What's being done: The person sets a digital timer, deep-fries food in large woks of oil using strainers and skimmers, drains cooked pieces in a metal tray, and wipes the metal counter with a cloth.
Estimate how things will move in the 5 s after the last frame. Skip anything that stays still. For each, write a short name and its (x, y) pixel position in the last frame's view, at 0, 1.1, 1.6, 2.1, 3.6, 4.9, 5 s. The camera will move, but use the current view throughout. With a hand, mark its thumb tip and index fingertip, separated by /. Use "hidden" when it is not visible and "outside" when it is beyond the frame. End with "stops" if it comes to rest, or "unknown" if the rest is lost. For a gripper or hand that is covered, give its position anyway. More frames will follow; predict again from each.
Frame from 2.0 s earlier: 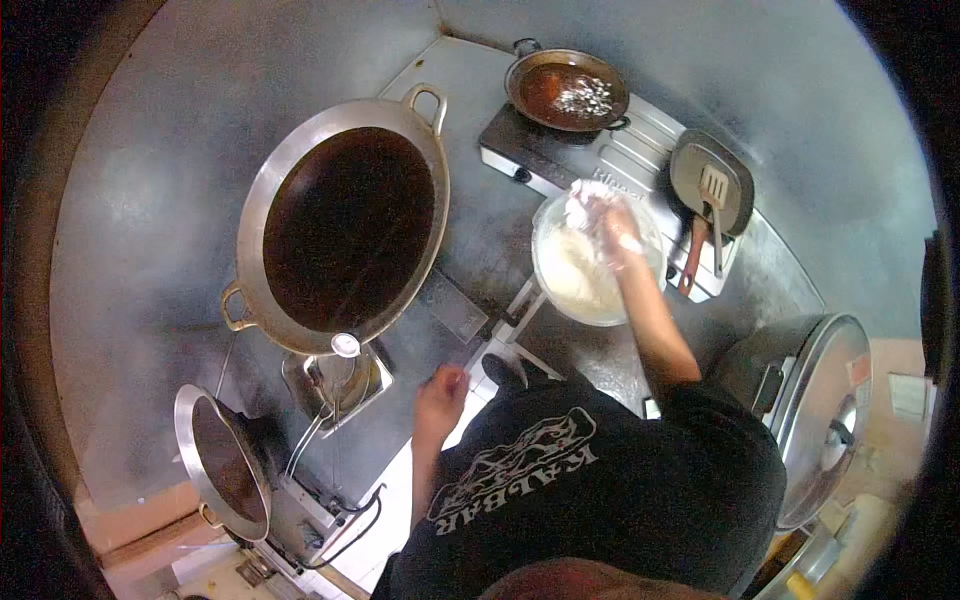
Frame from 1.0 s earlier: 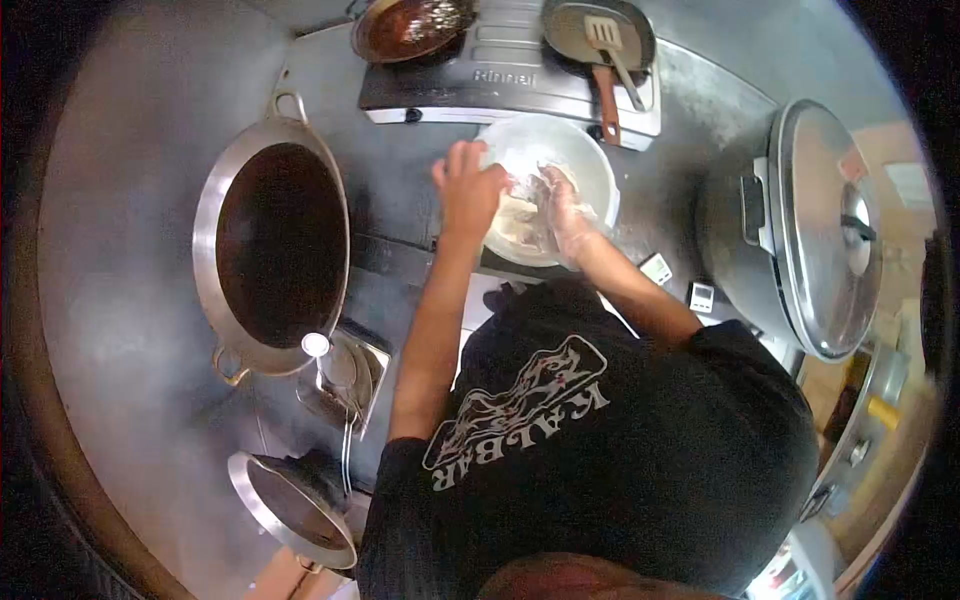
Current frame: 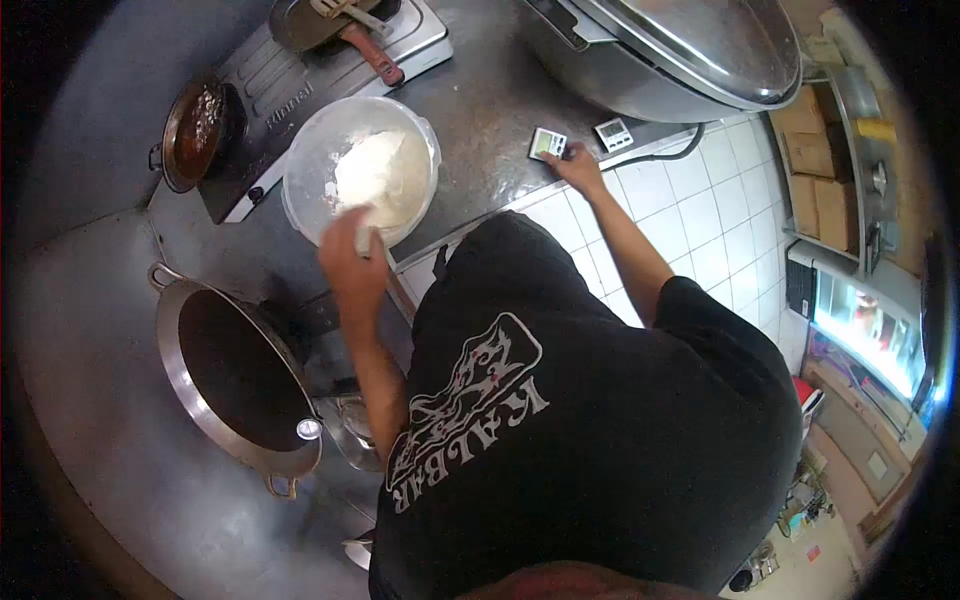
white digital timer: (547, 145) (343, 289) (332, 236) (325, 257) (322, 262) (322, 273) (323, 271)
left hand: (372, 233)/(367, 211) (323, 307)/(298, 306) (319, 269)/(306, 245) (326, 287)/(312, 273) (311, 309)/(308, 299) (309, 340)/(298, 318) (308, 335)/(298, 316)
right hand: (547, 158)/(571, 147) (378, 266)/(346, 228) (333, 180)/(300, 211) (327, 259)/(316, 249) (332, 283)/(311, 259) (336, 300)/(320, 279) (337, 296)/(322, 280)

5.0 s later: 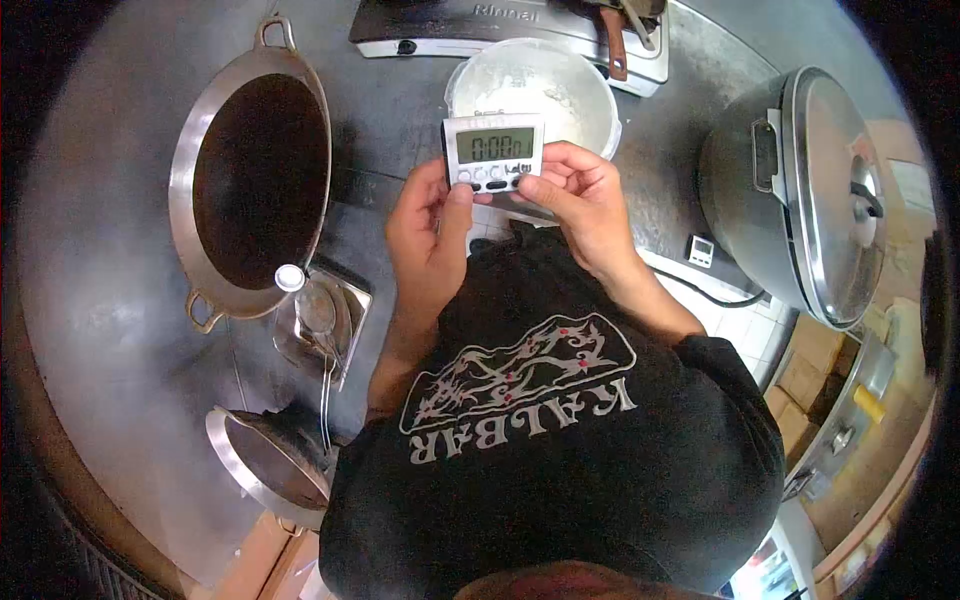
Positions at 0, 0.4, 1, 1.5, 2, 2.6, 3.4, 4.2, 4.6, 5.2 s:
white digital timer: (494, 153) (481, 154) (478, 153) (476, 149) (469, 155) stops
right hand: (525, 184)/(520, 160) (519, 181)/(511, 158) (513, 183)/(508, 156) (512, 180)/(505, 154) (505, 187)/(500, 160) (507, 185)/(503, 159) (513, 173)/(505, 158) (511, 171)/(504, 160) (507, 177)/(501, 160) (506, 182)/(499, 160)

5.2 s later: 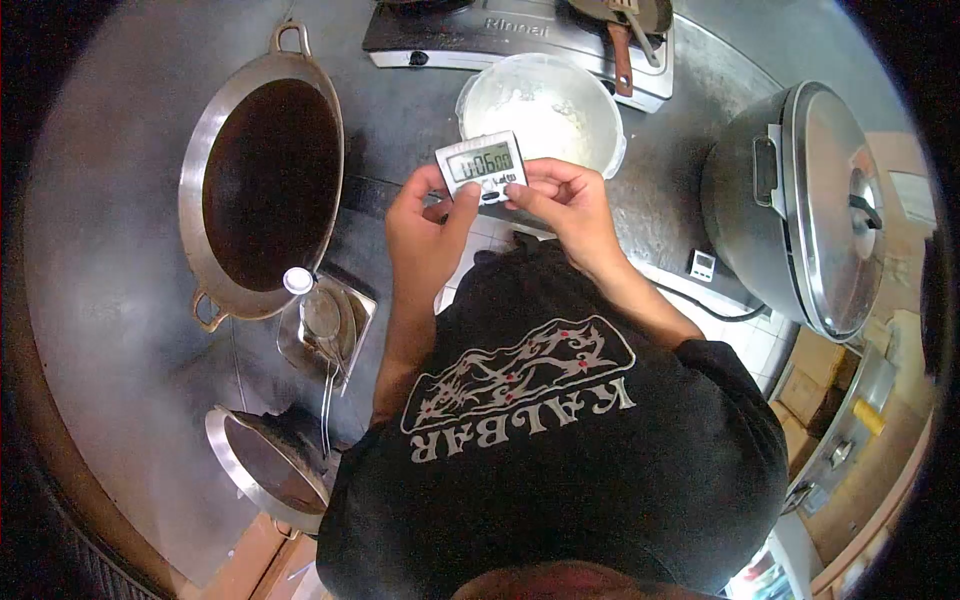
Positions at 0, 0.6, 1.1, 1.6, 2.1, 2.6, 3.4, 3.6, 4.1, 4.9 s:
white digital timer: (482, 168) (484, 170) (486, 171) (488, 171) (603, 180) (621, 207) (607, 215) stops
left hand: (472, 187)/(464, 176) (476, 189)/(465, 178) (477, 190)/(466, 179) (478, 190)/(468, 177) (522, 212)/(517, 183) (512, 230)/(510, 209) (511, 215)/(509, 195) (510, 216)/(509, 195) (506, 216)/(505, 194) (518, 226)/(526, 200)
right hand: (515, 194)/(508, 172) (518, 195)/(511, 173) (520, 197)/(515, 174) (524, 198)/(518, 178) (628, 198)/(623, 189) (636, 218)/(632, 215) (620, 223)/(616, 225) (620, 223)/(615, 223) (622, 228)/(620, 228) (465, 349)/(438, 330)

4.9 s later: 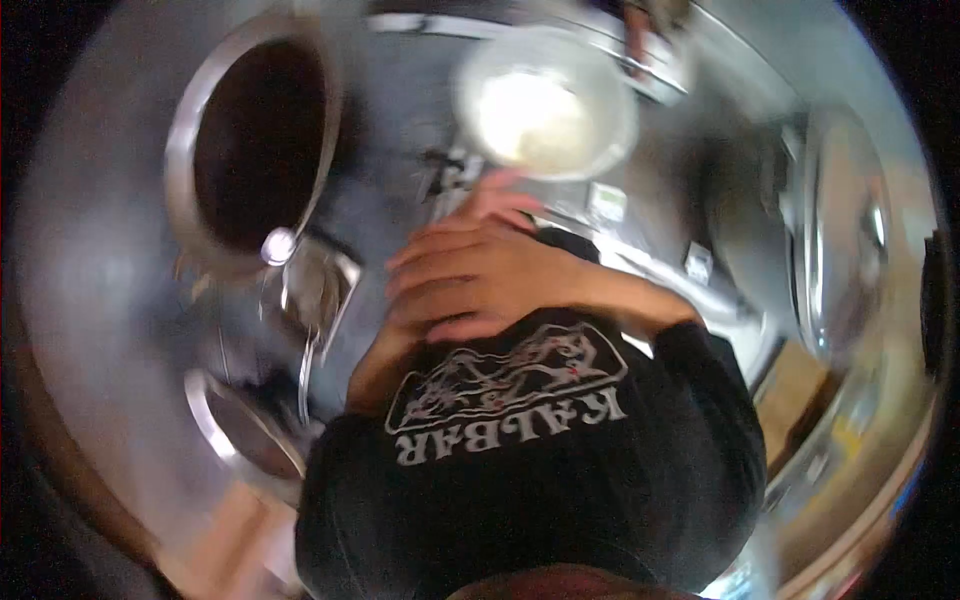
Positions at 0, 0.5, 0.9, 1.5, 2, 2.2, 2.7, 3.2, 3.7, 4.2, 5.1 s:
square metal tray: (312, 292) (312, 292) (312, 292) (304, 290) (317, 295) (313, 307) (308, 303) (299, 320) (299, 320) (299, 320) (270, 323)
large mesh skimmer: (310, 288) (310, 288) (310, 288) (310, 288) (310, 288) (310, 288) (310, 288) (304, 298) (296, 313) (251, 327) (247, 325)
small wire strainer: (306, 279) (306, 279) (306, 279) (306, 279) (306, 279) (306, 279) (306, 279) (290, 317) (273, 331) (270, 343) (239, 379)
left hand: (509, 204)/(521, 176) (377, 375)/(388, 351) (398, 442)/(399, 435) (374, 446)/(382, 439) (377, 445)/(381, 438) (379, 442)/(380, 441) (374, 441)/(374, 437) (355, 379)/(360, 366) (351, 409)/(345, 399) (327, 423)/(309, 415) (310, 412)/(296, 402)
right hand: (441, 336)/(413, 314) (418, 245)/(417, 244) (369, 281)/(381, 280) (349, 267)/(348, 267) (352, 261)/(354, 265) (345, 288)/(346, 290) (322, 276)/(330, 278) (332, 317)/(336, 320) (339, 352)/(347, 350) (351, 360)/(354, 357) (311, 301)/(311, 287)

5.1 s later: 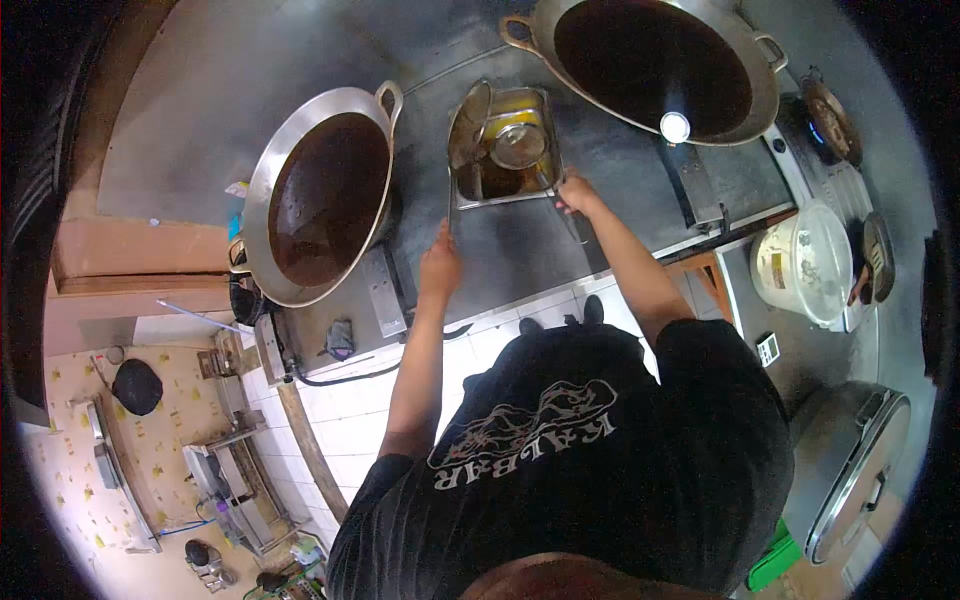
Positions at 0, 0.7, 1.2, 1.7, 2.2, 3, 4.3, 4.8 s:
square metal tray: (507, 147) (505, 146) (502, 146) (497, 134) stops
large mesh skimmer: (470, 124) (480, 117) (460, 91) (462, 116) (249, 128) (290, 219) (329, 163) (289, 168)
left hand: (450, 242)/(446, 220) (454, 229)/(450, 210) (459, 255)/(450, 228) (447, 273)/(435, 243) (294, 284)/(274, 261) (301, 310)/(301, 307) (330, 281)/(332, 259) (309, 269)/(318, 269)
right hand: (555, 179)/(559, 173) (558, 186)/(559, 183) (555, 185)/(549, 183) (552, 164)/(543, 171) (600, 210)/(584, 216) (538, 259)/(538, 264) (515, 215)/(507, 232) (642, 310)/(639, 326)

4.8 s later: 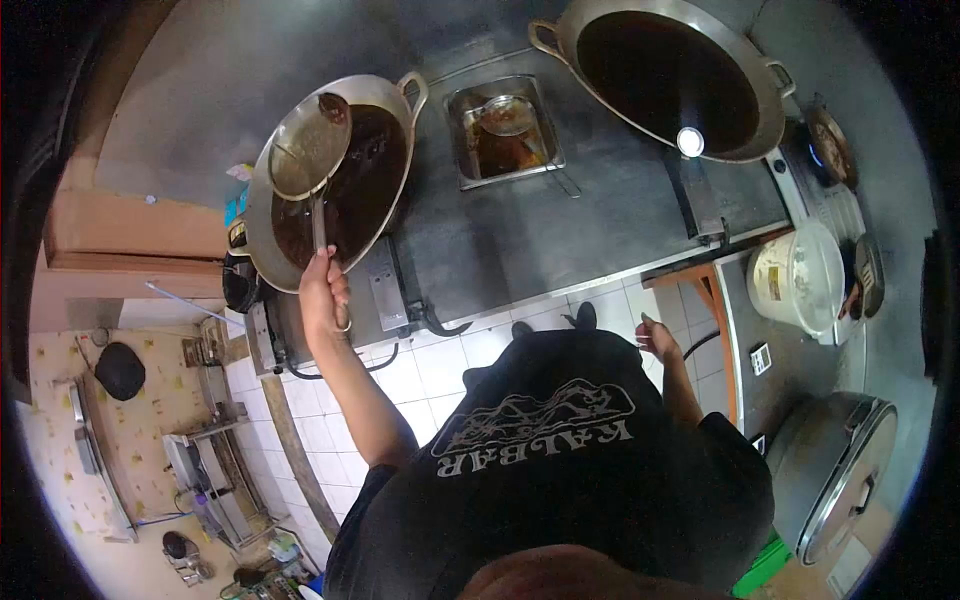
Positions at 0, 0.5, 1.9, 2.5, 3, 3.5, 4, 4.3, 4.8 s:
large mesh skimmer: (310, 145) (296, 157) (336, 109) (485, 111) (502, 115) (493, 77) (468, 108) (459, 71) (249, 166)
small wire strainer: (507, 115) (507, 115) (507, 115) (513, 123) (521, 128) (523, 130) (512, 122) stops
left hand: (323, 251)/(333, 252) (338, 261)/(339, 267) (378, 235)/(383, 226) (473, 201)/(468, 187) (482, 195)/(479, 188) (480, 213)/(474, 191) (462, 248)/(457, 227) (450, 245)/(442, 218) (276, 274)/(262, 264)

